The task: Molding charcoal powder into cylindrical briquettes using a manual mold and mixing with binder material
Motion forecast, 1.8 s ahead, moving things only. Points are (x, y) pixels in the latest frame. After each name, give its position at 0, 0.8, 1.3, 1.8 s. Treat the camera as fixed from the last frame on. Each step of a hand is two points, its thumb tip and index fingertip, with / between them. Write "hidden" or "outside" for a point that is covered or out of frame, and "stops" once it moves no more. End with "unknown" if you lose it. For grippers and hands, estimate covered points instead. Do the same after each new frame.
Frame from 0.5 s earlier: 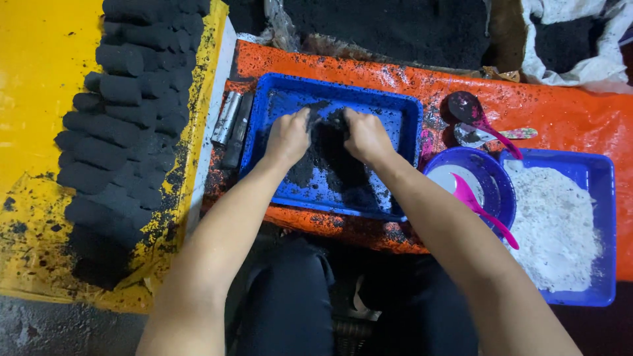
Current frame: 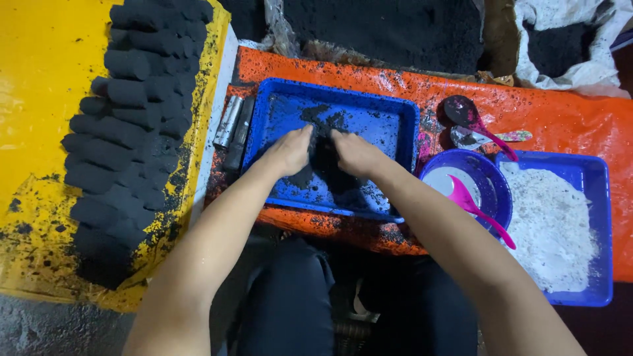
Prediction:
black charcoal mixture: (323, 155) (324, 149) (324, 134) (325, 150)
left hand: (303, 150)/(307, 130) (315, 146)/(316, 120) (332, 133)/(315, 113) (329, 120)/(332, 123)
right hand: (343, 164)/(335, 137) (336, 161)/(326, 123) (327, 132)/(329, 117) (330, 131)/(332, 118)

